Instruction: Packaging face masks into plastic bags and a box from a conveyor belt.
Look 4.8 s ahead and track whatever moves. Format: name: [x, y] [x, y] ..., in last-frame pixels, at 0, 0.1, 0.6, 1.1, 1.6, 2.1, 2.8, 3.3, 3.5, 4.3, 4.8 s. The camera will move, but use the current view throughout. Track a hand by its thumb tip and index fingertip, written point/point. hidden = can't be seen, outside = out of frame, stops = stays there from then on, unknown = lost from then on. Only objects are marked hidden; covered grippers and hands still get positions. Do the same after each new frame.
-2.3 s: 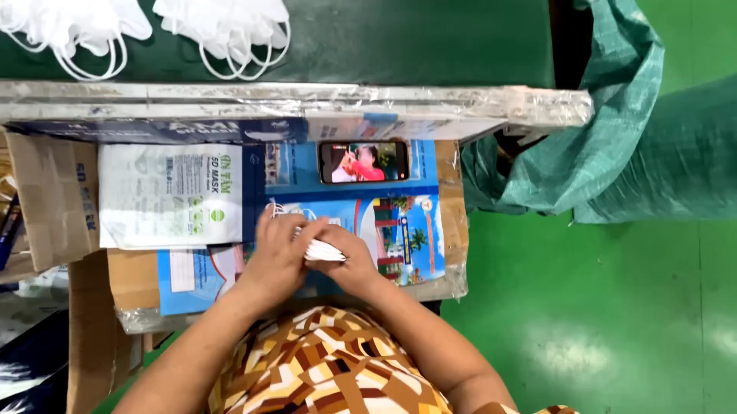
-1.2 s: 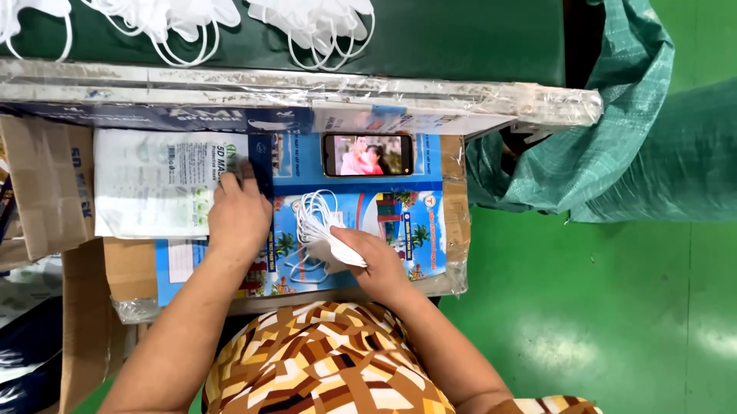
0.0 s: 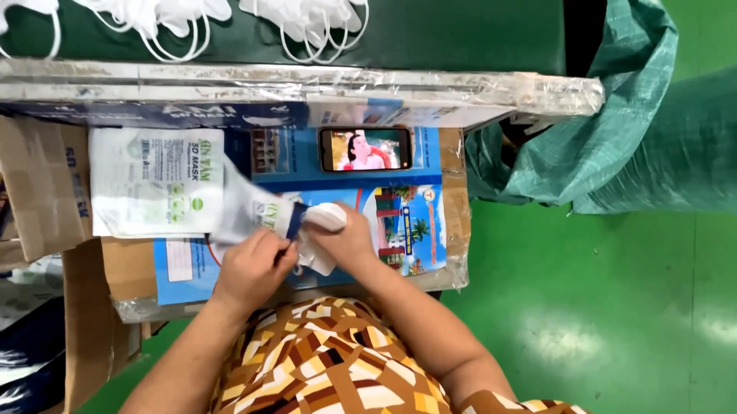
stack of white face masks: [322, 228] [304, 225] [296, 236] hidden hidden hidden hidden hidden hidden hidden hidden
stack of white face masks: [305, 14] [305, 14] [305, 14] [305, 14] [305, 14] [305, 14] [309, 143] [305, 236] [316, 233] [344, 216] [308, 239]
white and navy plastic mask bag: [256, 210] [229, 210] [261, 282] [263, 253] [299, 263] [393, 144] [524, 2] [524, 2] [524, 2] hidden hidden
left hand: [294, 247]/[282, 250] [284, 234]/[271, 237] [267, 218]/[262, 214] [250, 206]/[245, 208] [285, 249]/[284, 240] [273, 119]/[255, 88] [279, 175]/[286, 161] [294, 259]/[286, 199] [303, 249]/[311, 201] [240, 189]/[229, 175] [224, 177]/[212, 183]
right hand: [307, 227]/[311, 215] [300, 244]/[299, 225] [296, 268]/[289, 245] [298, 273]/[297, 258] [310, 249]/[309, 243] [410, 190]/[400, 197] [386, 206]/[391, 173] [316, 248]/[324, 202] [315, 247]/[313, 210] [345, 234]/[344, 202] [336, 245]/[313, 226]

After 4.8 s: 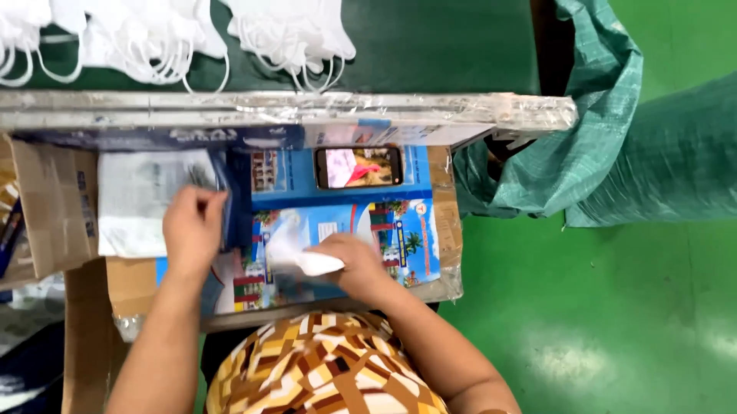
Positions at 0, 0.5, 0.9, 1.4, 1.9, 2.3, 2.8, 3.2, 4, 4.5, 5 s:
stack of white face masks: [309, 256] [293, 230] [288, 248] hidden hidden hidden hidden hidden hidden hidden hidden
stack of white face masks: [290, 30] [290, 30] [290, 30] [290, 30] [290, 30] [290, 30] [288, 23] [322, 45] [300, 241] [300, 256] [304, 249]
white and navy plastic mask bag: [179, 201] [217, 227] [269, 285] [280, 274] [283, 284] [287, 281] [494, 52] hidden hidden hidden hidden
left hand: [227, 200]/[216, 206] [276, 250]/[266, 251] [256, 239]/[251, 231] [269, 242]/[263, 240] [280, 260]/[278, 249] [274, 261]/[273, 251] [323, 84]/[267, 3] [304, 67]/[305, 42] [278, 249]/[287, 207] [275, 264]/[289, 217] [295, 267]/[302, 227]
right hand: [336, 262]/[313, 243] [291, 245]/[292, 223] [289, 278]/[284, 261] [293, 276]/[285, 265] [301, 264]/[298, 231] [307, 262]/[318, 259] [363, 223]/[357, 209] [382, 228]/[377, 209] [314, 266]/[312, 238] [307, 274]/[317, 237] [306, 264]/[300, 238]

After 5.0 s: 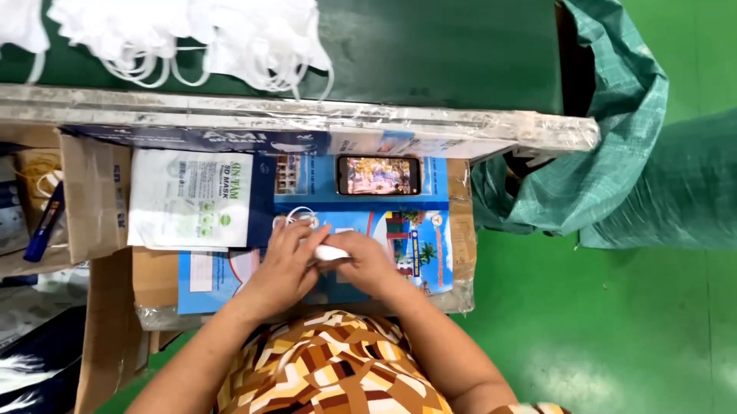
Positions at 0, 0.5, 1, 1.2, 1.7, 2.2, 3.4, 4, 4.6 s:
stack of white face masks: [327, 250] [364, 226] [307, 251] [338, 236] [319, 240] hidden hidden hidden hidden
stack of white face masks: [265, 40] [265, 40] [265, 40] [265, 40] [265, 40] [265, 40] [380, 54] [321, 250] [331, 252]
white and navy plastic mask bag: [201, 199] [198, 196] [252, 208] [262, 226] [304, 275] [320, 288] [560, 41] stops
left hand: [315, 267]/[326, 229] [259, 208]/[251, 189] [294, 253]/[286, 245] [310, 255]/[302, 256] [285, 233]/[284, 233] [313, 259]/[315, 248] [332, 68]/[341, 42] [304, 271]/[311, 210] [322, 275]/[329, 228]
right hand: [326, 265]/[321, 239] [360, 250]/[358, 226] [318, 249]/[320, 235] [327, 235]/[337, 227] [330, 264]/[319, 248] [327, 268]/[326, 233] [401, 232]/[396, 216] [322, 276]/[354, 216] [326, 261]/[324, 244]

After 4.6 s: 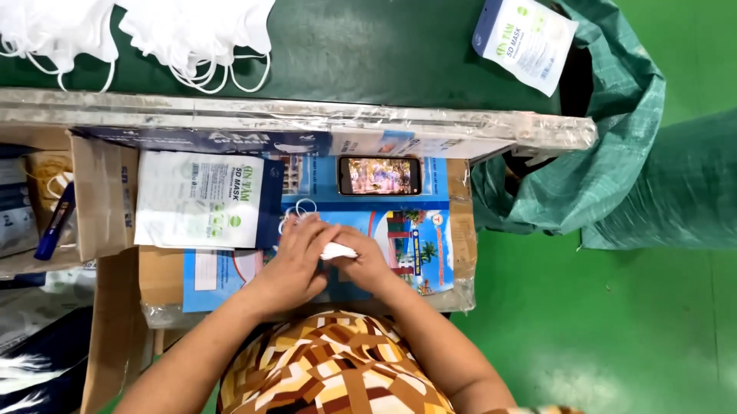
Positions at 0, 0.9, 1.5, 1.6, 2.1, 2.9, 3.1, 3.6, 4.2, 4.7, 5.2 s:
stack of white face masks: [334, 250] [310, 258] [320, 247] [321, 244] hidden hidden hidden hidden hidden hidden hidden
stack of white face masks: [196, 31] [196, 31] [196, 31] [196, 31] [196, 31] [196, 31] [196, 31] [339, 23] [315, 236] [319, 243] [328, 257]
white and navy plastic mask bag: [208, 200] [255, 204] [294, 292] [297, 294] [305, 271] [327, 263] [403, 162] [575, 47] hidden hidden hidden
left hand: [324, 275]/[331, 228] [291, 238]/[280, 231] [294, 233]/[290, 225] [295, 232]/[290, 234] [294, 229]/[286, 226] [314, 236]/[315, 225] [311, 163]/[298, 127] [359, 59]/[345, 14] [297, 258]/[304, 233] [305, 269]/[308, 214] [304, 267]/[316, 233]
right hand: [329, 261]/[326, 244] [317, 262]/[319, 230] [318, 280]/[312, 264] [325, 272]/[317, 251] [321, 273]/[321, 263] [361, 256]/[361, 250] [422, 205]/[410, 214] [355, 255]/[344, 246] [330, 243]/[329, 225] [317, 275]/[329, 224] [323, 268]/[315, 244]

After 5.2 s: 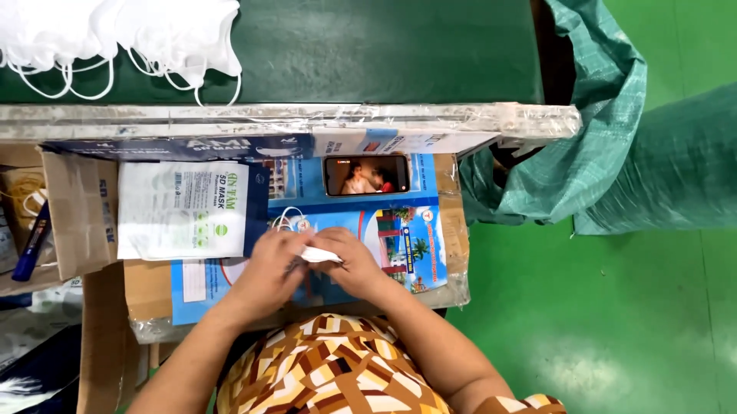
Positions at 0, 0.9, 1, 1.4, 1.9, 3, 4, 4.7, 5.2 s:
stack of white face masks: [319, 253] [298, 273] [287, 256] [302, 235] hidden hidden hidden hidden hidden
stack of white face masks: [179, 37] [179, 37] [179, 37] [179, 37] [179, 37] [179, 37] [328, 204] [301, 238] [300, 251]
white and navy plastic mask bag: [191, 209] [202, 199] [240, 198] [247, 230] [283, 284] [311, 256] [495, 26] stops
left hand: [296, 265]/[306, 230] [242, 207]/[234, 211] [263, 230]/[255, 228] [284, 248]/[272, 251] [284, 239]/[282, 238] [285, 237]/[284, 219] [294, 227]/[294, 191] [298, 256]/[307, 209] [293, 264]/[310, 222]
right hand: [316, 265]/[306, 241] [315, 277]/[307, 247] [301, 263]/[296, 238] [300, 265]/[293, 247] [306, 285]/[301, 279] [349, 245]/[346, 235] [340, 220]/[345, 187] [314, 257]/[320, 220] [306, 267]/[298, 243]

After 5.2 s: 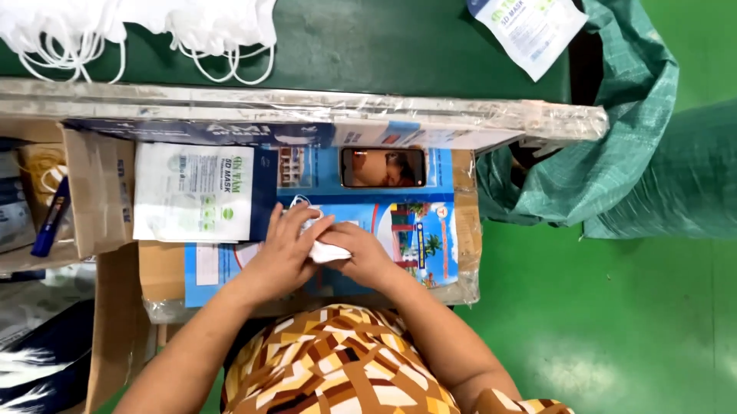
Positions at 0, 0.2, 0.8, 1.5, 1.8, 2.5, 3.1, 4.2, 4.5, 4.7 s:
stack of white face masks: [327, 251] [368, 272] [323, 268] [324, 246] hidden hidden hidden hidden hidden hidden
stack of white face masks: [217, 23] [217, 23] [217, 23] [217, 23] [217, 23] [217, 23] [217, 23] [311, 189] [319, 234] [319, 245]
white and navy plastic mask bag: [204, 192] [204, 192] [220, 197] [290, 281] [299, 280] [315, 275] [325, 262] [570, 37] stops
left hand: [309, 261]/[328, 220] [269, 212]/[268, 185] [269, 215]/[261, 217] [298, 237]/[292, 218] [309, 239]/[307, 236] [308, 253]/[310, 241] [307, 237]/[310, 230] [289, 205]/[298, 193] [286, 258]/[254, 187] [305, 267]/[317, 212]
right hand: [321, 264]/[315, 241] [399, 263]/[385, 250] [330, 272]/[326, 246] [318, 280]/[307, 265] [327, 284]/[319, 277] [331, 267]/[340, 226] [357, 254]/[361, 250] [376, 213]/[366, 196] [343, 243]/[342, 220] [321, 265]/[340, 206]

